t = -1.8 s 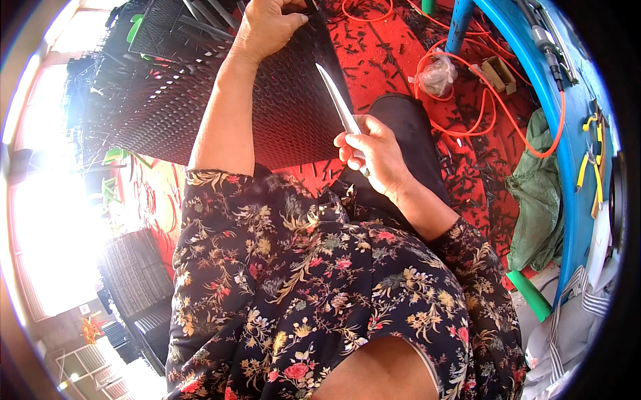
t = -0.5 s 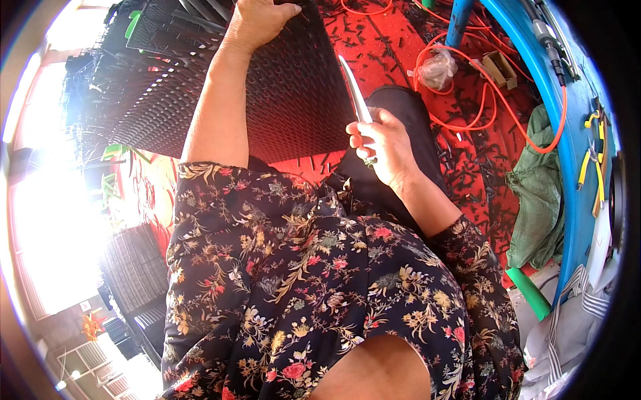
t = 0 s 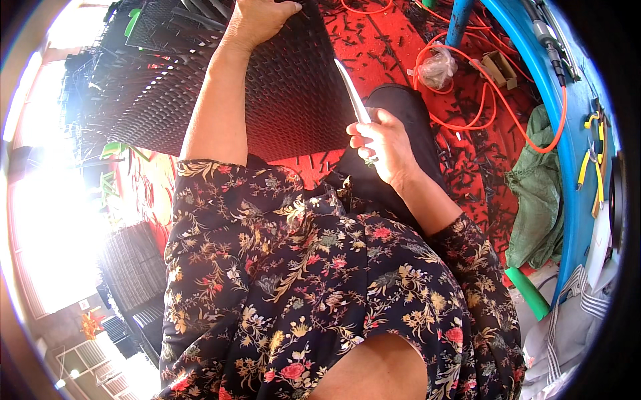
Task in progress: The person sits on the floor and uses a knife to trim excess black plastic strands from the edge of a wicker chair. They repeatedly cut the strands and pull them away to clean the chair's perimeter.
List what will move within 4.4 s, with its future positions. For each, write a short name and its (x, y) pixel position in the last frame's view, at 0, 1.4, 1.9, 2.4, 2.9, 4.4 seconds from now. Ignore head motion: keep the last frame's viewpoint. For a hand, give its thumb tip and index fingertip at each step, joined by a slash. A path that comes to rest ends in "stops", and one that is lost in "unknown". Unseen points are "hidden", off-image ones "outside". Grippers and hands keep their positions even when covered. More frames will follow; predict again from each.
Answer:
silver knife-like weaving tool: (359, 106) (355, 93) (355, 86) (356, 81) (357, 76) (371, 62)
black woven wicker chair: (226, 78) (226, 79) (225, 81) (221, 81) (219, 83) (207, 121)
left hand: (294, 7)/outside (298, 7)/outside (299, 8)/outside (300, 9)/outside (301, 10)/outside (302, 45)/(304, 29)
right hand: (358, 125)/(356, 117) (356, 114)/(352, 103) (357, 110)/(352, 98) (359, 105)/(353, 93) (360, 99)/(355, 86) (371, 96)/(367, 82)

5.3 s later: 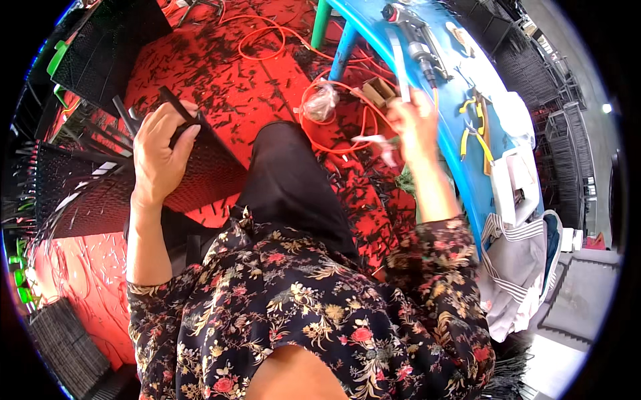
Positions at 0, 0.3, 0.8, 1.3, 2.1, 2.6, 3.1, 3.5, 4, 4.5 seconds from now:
black woven wicker chair: (120, 185) (117, 185) (111, 189) (100, 190) (109, 197) (112, 196) (113, 195) (112, 197) (111, 193) (110, 189)
left hand: (191, 127)/(188, 118) (189, 132)/(188, 121) (186, 137)/(186, 125) (197, 142)/(192, 125) (211, 146)/(207, 134) (214, 150)/(211, 133) (216, 146)/(211, 132) (215, 140)/(208, 132) (211, 143)/(205, 134) (207, 141)/(194, 117)
right hand: (395, 99)/(396, 89) (495, 127)/(497, 121) (481, 110)/(486, 102) (192, 126)/(190, 118) (232, 141)/(231, 123) (245, 138)/(239, 131) (228, 118)/(220, 113) (211, 107)/(218, 120) (212, 77)/(214, 84) (221, 77)/(217, 82)

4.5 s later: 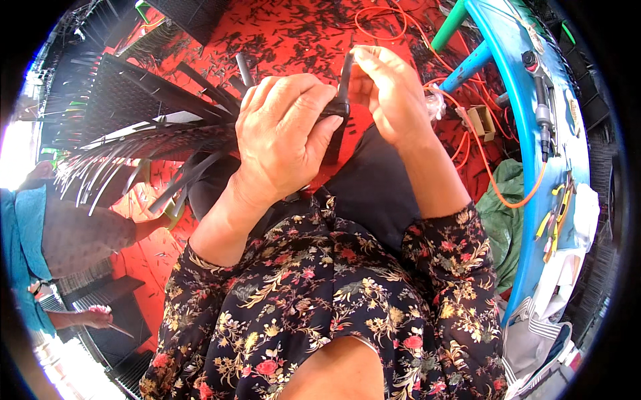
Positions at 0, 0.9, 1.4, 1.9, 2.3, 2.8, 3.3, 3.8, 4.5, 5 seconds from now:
silver knife-like weaving tool: hidden hidden hidden hidden hidden (361, 179) (358, 199) (367, 192) (363, 177) (346, 177)
black woven wicker chair: (195, 130) (197, 130) (207, 122) (239, 126) (191, 143) (209, 142) (232, 130) (237, 127) (239, 128) (236, 125)
left hand: (331, 118)/(330, 88) (314, 98)/(330, 86) (298, 93)/(321, 77) (296, 95)/(308, 80) (290, 94)/(300, 80) (313, 85)/(322, 71) (351, 83)/(356, 72) (369, 83)/(373, 70) (357, 73)/(368, 64) (342, 79)/(350, 71)
right hand: (361, 53)/(351, 55) (343, 110)/(349, 82) (363, 132)/(372, 104) (556, 201)/(564, 201) (563, 209)/(569, 206) (405, 223)/(391, 196) (403, 210)/(395, 168) (414, 202)/(397, 158) (377, 194)/(371, 156) (351, 185)/(339, 168)

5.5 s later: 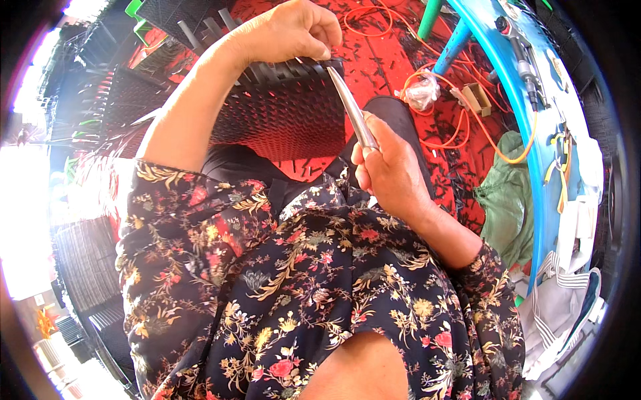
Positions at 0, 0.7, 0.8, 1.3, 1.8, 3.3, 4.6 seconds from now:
silver knife-like weaving tool: (361, 127) (342, 132) (343, 129) (339, 127) (337, 120) (335, 125) (335, 125)
black woven wicker chair: (230, 110) (212, 114) (212, 114) (211, 112) (217, 114) (200, 104) (209, 111)
left hand: (324, 54)/(332, 49) (329, 61)/(326, 63) (330, 62)/(327, 64) (331, 60)/(328, 61) (330, 59)/(325, 59) (318, 67)/(342, 62) (347, 84)/(349, 80)
right hand: (372, 150)/(351, 122) (346, 157)/(336, 124) (347, 159)/(339, 124) (349, 155)/(335, 123) (348, 142)/(334, 117) (334, 62)/(334, 44) (364, 101)/(365, 91)

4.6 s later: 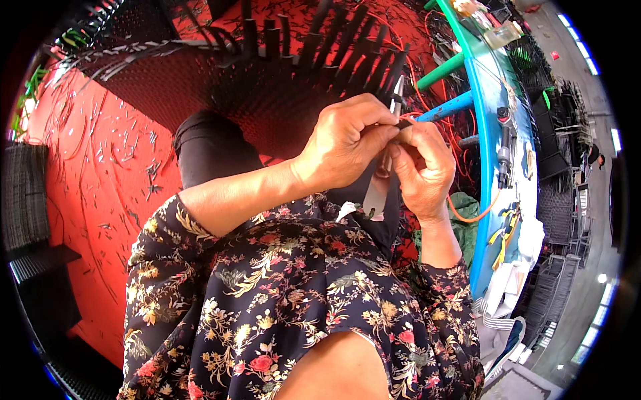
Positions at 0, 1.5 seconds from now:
silver knife-like weaving tool: (384, 165) (339, 136)
black woven wicker chair: (245, 85) (224, 68)
left hand: (389, 128)/(391, 124) (334, 82)/(328, 80)
right hand: (392, 145)/(397, 138) (336, 123)/(330, 119)

